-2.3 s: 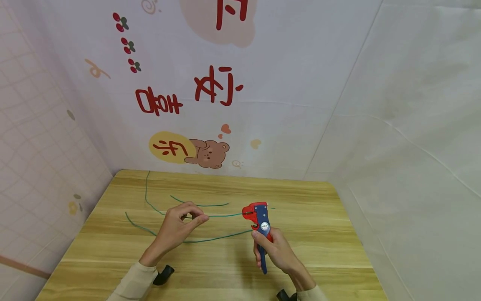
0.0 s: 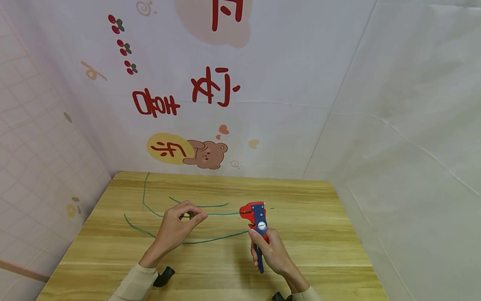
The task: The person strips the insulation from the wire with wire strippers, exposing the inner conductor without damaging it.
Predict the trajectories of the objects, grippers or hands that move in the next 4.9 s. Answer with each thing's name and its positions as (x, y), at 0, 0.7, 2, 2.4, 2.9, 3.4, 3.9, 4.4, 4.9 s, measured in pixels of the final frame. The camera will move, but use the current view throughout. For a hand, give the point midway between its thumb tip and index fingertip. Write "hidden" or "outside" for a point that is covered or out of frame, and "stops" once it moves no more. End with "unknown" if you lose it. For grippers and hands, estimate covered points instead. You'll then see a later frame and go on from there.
red and blue wire stripper: (261, 224) (261, 223) (263, 223) (282, 218) (286, 218) stops
long green wire with a sharp bend: (161, 216) (161, 215) (162, 215) (147, 217) (148, 218) (149, 220) (152, 222) (158, 224) (161, 226)
left hand: (203, 219) (204, 219) (203, 222) (190, 217) (191, 219) (193, 220) (196, 224) (201, 227) (203, 230)
right hand: (249, 242) (252, 241) (254, 241) (270, 234) (275, 234) stops

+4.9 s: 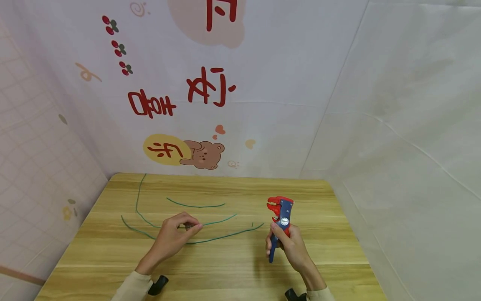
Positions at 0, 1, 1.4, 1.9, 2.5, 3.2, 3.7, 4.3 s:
red and blue wire stripper: (284, 220) (288, 216) (289, 217) (291, 218) (292, 220) stops
long green wire with a sharp bend: (158, 227) (163, 229) (165, 230) (167, 225) (169, 220) stops
left hand: (200, 230) (204, 231) (205, 230) (208, 225) (211, 221) stops
right hand: (271, 234) (279, 224) (280, 225) (279, 228) (282, 230) stops

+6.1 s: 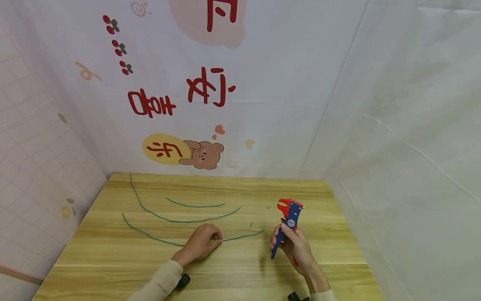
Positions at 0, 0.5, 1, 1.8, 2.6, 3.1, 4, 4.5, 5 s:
red and blue wire stripper: (291, 222) (292, 222) (293, 223) (291, 222) (282, 225) (279, 228) (277, 229) (274, 231) (274, 232)
long curved green wire: (182, 246) (182, 246) (184, 242) (175, 232) (161, 228) (158, 226) (210, 221) stops
left hand: (221, 245) (220, 243) (219, 237) (213, 227) (202, 226) (200, 226) (203, 223) stops
right hand: (279, 232) (281, 232) (281, 232) (280, 232) (273, 238) (270, 242) (268, 245) (266, 248) (266, 248)

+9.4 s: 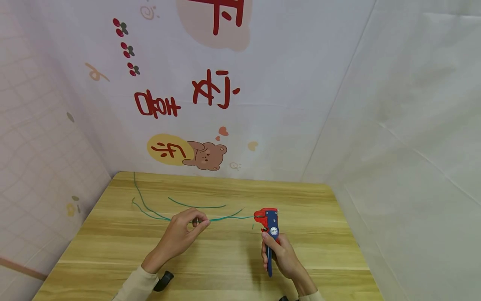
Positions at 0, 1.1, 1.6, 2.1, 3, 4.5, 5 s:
red and blue wire stripper: (273, 230) (270, 229) (270, 226) (271, 226) (281, 223) (288, 226) (290, 228)
long curved green wire: (212, 221) (211, 220) (210, 220) (209, 220) (197, 213) (164, 235) (167, 238)
left hand: (207, 226) (205, 224) (204, 224) (203, 224) (193, 219) (202, 233) (202, 236)
right hand: (263, 245) (260, 246) (261, 244) (262, 244) (271, 239) (277, 239) (279, 241)

